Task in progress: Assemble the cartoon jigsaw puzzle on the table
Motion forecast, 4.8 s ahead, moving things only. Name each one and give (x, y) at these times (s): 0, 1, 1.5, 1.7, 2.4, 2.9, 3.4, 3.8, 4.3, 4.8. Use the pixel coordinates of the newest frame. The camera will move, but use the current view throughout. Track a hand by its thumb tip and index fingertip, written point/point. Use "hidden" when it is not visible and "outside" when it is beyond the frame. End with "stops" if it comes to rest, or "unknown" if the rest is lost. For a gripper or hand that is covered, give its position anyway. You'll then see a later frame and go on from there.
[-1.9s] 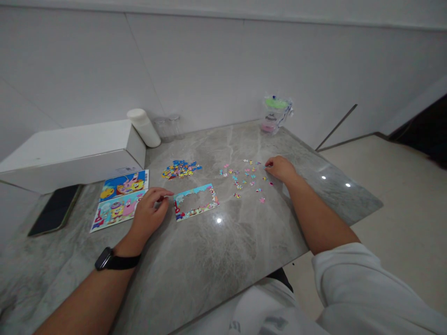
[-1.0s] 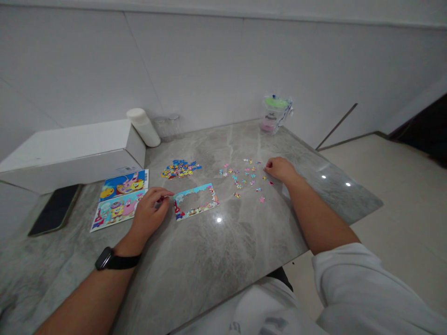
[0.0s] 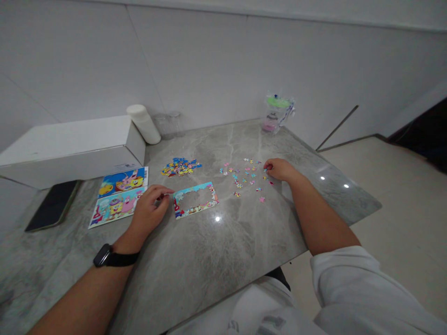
right hand: (269, 172)/(264, 170) (263, 169)/(263, 169) (259, 171)/(259, 171) (258, 171)/(260, 172) (260, 172)/(258, 171) (261, 171)/(259, 171) (263, 168)/(261, 168) (263, 166)/(262, 166) (259, 170)/(257, 170) (247, 175)/(244, 175)

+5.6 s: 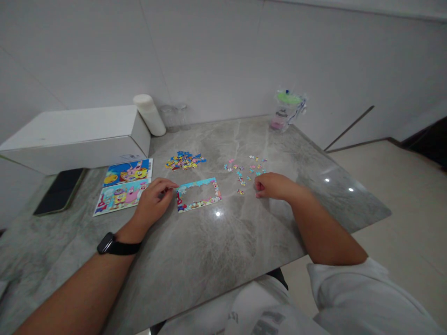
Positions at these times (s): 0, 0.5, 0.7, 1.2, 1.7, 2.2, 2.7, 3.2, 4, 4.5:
light blue puzzle piece: (240, 173) (240, 173) (240, 173) (240, 173) (240, 172) (206, 169) (194, 175) (192, 183) (183, 190) (212, 160)
right hand: (258, 195)/(259, 192) (268, 167)/(266, 168) (266, 168)/(265, 169) (245, 173)/(241, 172) (245, 175)/(239, 172) (209, 171)/(208, 164) (194, 180)/(197, 174) (193, 189)/(193, 183) (189, 192)/(186, 190) (214, 162)/(209, 159)

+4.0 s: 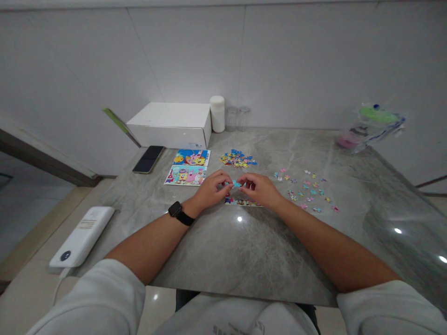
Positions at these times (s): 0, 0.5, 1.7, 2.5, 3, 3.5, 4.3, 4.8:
light blue puzzle piece: (236, 185) (270, 165) (280, 189) stops
yellow multicolored puzzle piece: (288, 204) (288, 204) (288, 204) (289, 205) (286, 206) (249, 182) (245, 189) (244, 201)
left hand: (232, 185)/(232, 187) (232, 185)/(233, 188) (231, 185)/(232, 185) (224, 182)/(227, 182) (224, 172)/(229, 171) (243, 184)/(244, 183) (242, 191)/(241, 190) (241, 202)/(239, 194)
right hand: (239, 189)/(236, 185) (270, 167)/(265, 163) (316, 167)/(312, 168) (293, 203)/(291, 201) (290, 206)/(287, 206) (252, 184)/(248, 181) (247, 190)/(247, 189) (243, 197)/(243, 197)

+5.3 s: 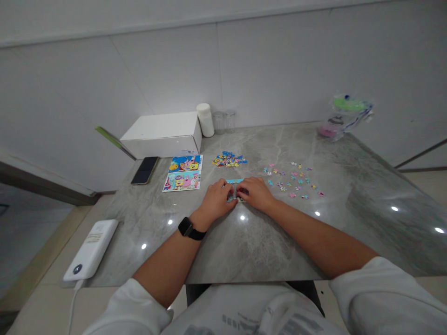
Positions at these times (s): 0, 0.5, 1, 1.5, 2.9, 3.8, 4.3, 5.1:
yellow and white puzzle piece: (282, 188) (282, 188) (282, 188) hidden (281, 189) (270, 171) (244, 162) (234, 179)
left hand: (235, 200)/(232, 194) (236, 200)/(234, 194) (236, 200)/(237, 196) (235, 199)/(237, 196) (223, 183)/(228, 180) (226, 185)/(231, 181) (225, 176)/(226, 173) (228, 183)/(228, 185)
right hand: (238, 194)/(237, 193) (238, 196)/(239, 195) (241, 191)/(241, 192) (267, 162)/(266, 164) (284, 193)/(281, 191) (273, 174)/(270, 176) (242, 165)/(244, 164) (236, 183)/(235, 182)

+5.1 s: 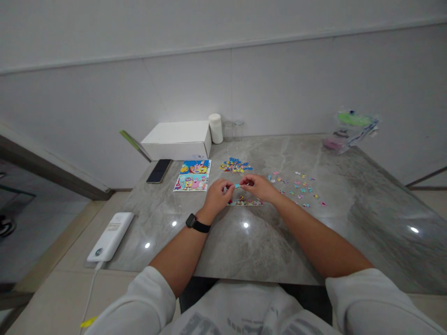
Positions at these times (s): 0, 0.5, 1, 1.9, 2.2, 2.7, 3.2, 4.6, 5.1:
yellow and white puzzle piece: (240, 184) (241, 194) (240, 196) hidden hidden hidden hidden (241, 196) (241, 196)
small patterned puzzle piece: hidden hidden hidden hidden hidden hidden hidden (312, 197) (288, 182)
left hand: (233, 187)/(233, 189) (241, 201)/(238, 201) (240, 203)/(240, 201) (238, 195)/(241, 194) (239, 193)/(241, 194) (240, 193)/(241, 194) (238, 193)/(241, 191) (235, 189)/(238, 186) (218, 175)/(218, 173)
right hand: (240, 188)/(240, 187) (244, 193)/(240, 193) (243, 194)/(241, 193) (307, 152)/(306, 153) (321, 170)/(319, 170) (321, 189)/(320, 189) (321, 198)/(315, 195) (316, 201)/(313, 199) (288, 184)/(290, 183)

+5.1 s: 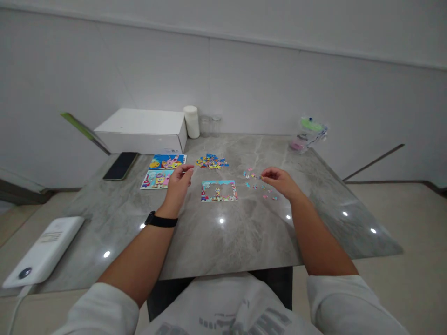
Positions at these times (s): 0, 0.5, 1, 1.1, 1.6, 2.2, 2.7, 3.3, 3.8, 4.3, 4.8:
small patterned puzzle piece: (261, 178) (219, 180) (218, 187) (218, 187) (223, 184) (220, 188) (219, 190) (216, 193) stops
left hand: (193, 171)/(193, 168) (208, 182)/(209, 182) (213, 188)/(214, 188) (214, 188)/(214, 188) (211, 189)/(211, 189) (212, 192)/(212, 193) (212, 192)/(211, 191) (213, 195)/(213, 194) (213, 195)/(213, 194) (213, 194)/(213, 194) (209, 190)/(210, 190)
right hand: (261, 179)/(262, 178) (219, 181)/(219, 181) (218, 188)/(218, 186) (218, 189)/(217, 186) (225, 186)/(220, 184) (223, 189)/(219, 189) (224, 190)/(218, 190) (222, 195)/(214, 197) stops

